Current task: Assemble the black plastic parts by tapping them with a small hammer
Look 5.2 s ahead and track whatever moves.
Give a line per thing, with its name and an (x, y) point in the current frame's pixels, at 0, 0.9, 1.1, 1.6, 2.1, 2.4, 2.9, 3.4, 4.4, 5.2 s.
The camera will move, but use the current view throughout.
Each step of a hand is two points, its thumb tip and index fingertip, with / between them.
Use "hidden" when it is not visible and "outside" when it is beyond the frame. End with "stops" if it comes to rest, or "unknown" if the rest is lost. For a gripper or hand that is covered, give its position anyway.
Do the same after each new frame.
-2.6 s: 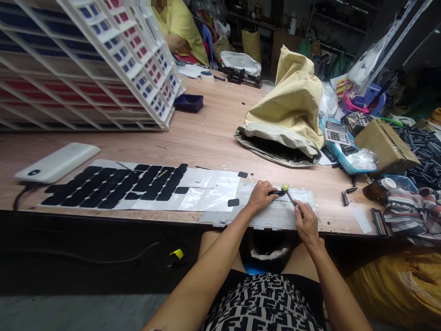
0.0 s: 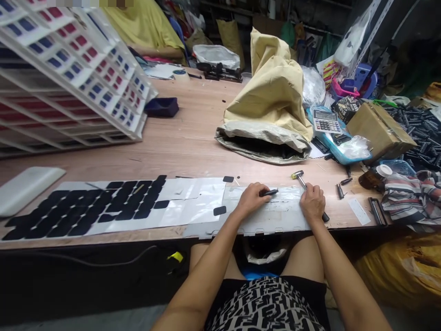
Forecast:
small hammer with yellow tip: (310, 193) (286, 211) (289, 210) (314, 194) (313, 190) (313, 190) (314, 191) (314, 191) (282, 211) (313, 195)
black plastic part: (269, 192) (269, 195) (270, 195) (270, 196) (273, 233) hidden hidden hidden hidden hidden
black plastic part: hidden hidden hidden hidden hidden hidden hidden (276, 170) (267, 195) (270, 195)
left hand: (270, 194)/(270, 191) (272, 198)/(272, 194) (271, 198)/(273, 194) (271, 198)/(271, 194) (273, 235)/(275, 229) (271, 256)/(277, 244) (285, 158)/(281, 158) (275, 175)/(276, 171) (268, 198)/(268, 195) (268, 198)/(269, 195)
right hand: (307, 191)/(306, 185) (289, 213)/(283, 205) (292, 213)/(287, 206) (311, 191)/(309, 186) (311, 186)/(310, 182) (311, 186)/(310, 182) (311, 187)/(310, 182) (310, 187)/(309, 182) (284, 212)/(279, 204) (310, 193)/(308, 187)

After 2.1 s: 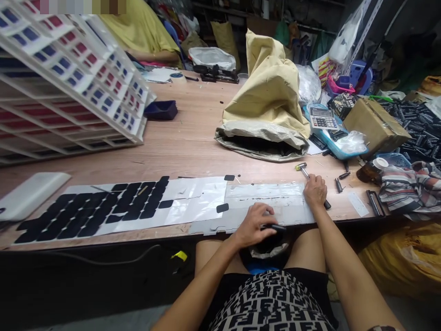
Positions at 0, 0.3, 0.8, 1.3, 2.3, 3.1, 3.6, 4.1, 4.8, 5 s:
small hammer with yellow tip: (312, 185) (312, 185) (313, 186) (313, 186) (283, 205) (313, 190) stops
black plastic part: hidden hidden hidden (275, 167) (268, 191) (270, 192) (279, 218) hidden hidden hidden
left hand: (274, 229)/(277, 223) (274, 248)/(279, 237) (284, 155)/(280, 155) (275, 171)/(276, 168) (269, 195)/(269, 192) (268, 195)/(269, 191) (277, 222)/(277, 219) (262, 244)/(264, 241) (287, 157)/(287, 157) (290, 156)/(288, 154)
right hand: (310, 181)/(309, 177) (310, 181)/(309, 177) (310, 182)/(309, 178) (309, 182)/(308, 178) (285, 206)/(279, 199) (310, 188)/(307, 182) stops

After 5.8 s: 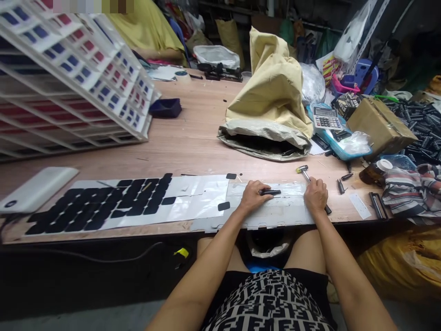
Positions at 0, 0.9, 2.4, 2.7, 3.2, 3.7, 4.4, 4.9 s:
small hammer with yellow tip: (314, 188) (285, 205) (318, 189) (318, 188) (317, 189) (318, 188) (286, 206) (296, 203)
left hand: (272, 196)/(271, 189) (268, 194)/(271, 190) (271, 247)/(273, 242) (290, 202)/(292, 197) (288, 154)/(288, 151) (270, 195)/(272, 192) stops
right hand: (311, 184)/(310, 179) (287, 206)/(281, 199) (315, 184)/(315, 180) (315, 184)/(315, 179) (314, 184)/(313, 180) (315, 183)/(314, 179) (288, 206)/(283, 200) (298, 202)/(294, 196)

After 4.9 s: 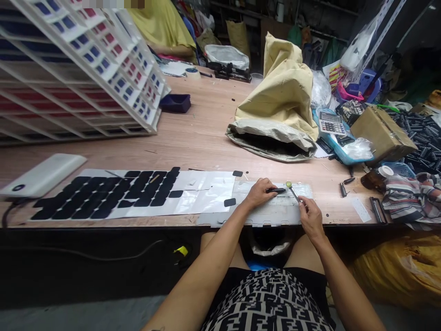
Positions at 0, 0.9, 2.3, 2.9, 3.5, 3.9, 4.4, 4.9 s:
small hammer with yellow tip: (300, 203) (317, 191) (316, 190) (295, 204) (297, 206) (317, 192) stops
black plastic part: hidden hidden (276, 192) (276, 191) (277, 191) (276, 192) (281, 239) hidden
left hand: (275, 193)/(278, 189) (278, 239)/(282, 235) (276, 193)/(278, 190) (276, 193)/(278, 190) (276, 194)/(278, 190) (275, 194)/(277, 190) (277, 237)/(281, 233) (287, 240)/(287, 235)
right hand: (301, 202)/(298, 197) (314, 186)/(314, 183) (314, 186)/(313, 182) (296, 204)/(291, 198) (299, 206)/(295, 201) (315, 189)/(314, 184) stops

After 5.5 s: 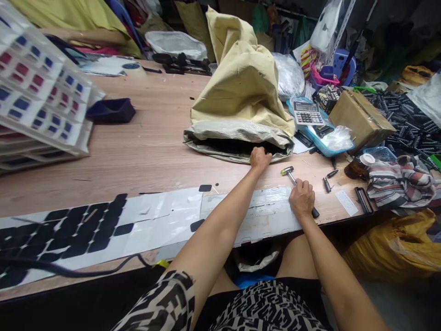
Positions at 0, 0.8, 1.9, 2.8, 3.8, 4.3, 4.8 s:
small hammer with yellow tip: (300, 191) (301, 189) (294, 197) (302, 191) (301, 193) (302, 190) (271, 207)
black plastic part: hidden (253, 199) (254, 197) (267, 252) hidden hidden hidden
black plastic part: hidden hidden hidden hidden (263, 155) (250, 201) (252, 200)
left hand: (271, 154)/(268, 154) (251, 202)/(251, 197) (251, 201)/(252, 197) (264, 257)/(264, 252) (265, 161)/(263, 160) (250, 205)/(250, 198) (250, 203)/(249, 199)
right hand: (297, 187)/(296, 182) (297, 187)/(295, 181) (292, 199)/(288, 192) (298, 189)/(297, 184) (297, 190)/(296, 184) (298, 188)/(297, 183) (270, 211)/(264, 205)

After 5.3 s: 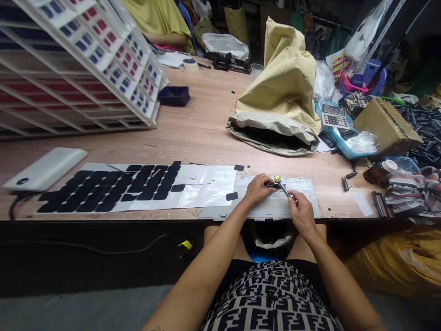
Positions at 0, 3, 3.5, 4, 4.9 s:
small hammer with yellow tip: (291, 198) (319, 182) stops
right hand: (291, 199)/(286, 193) (316, 182)/(319, 175) unknown

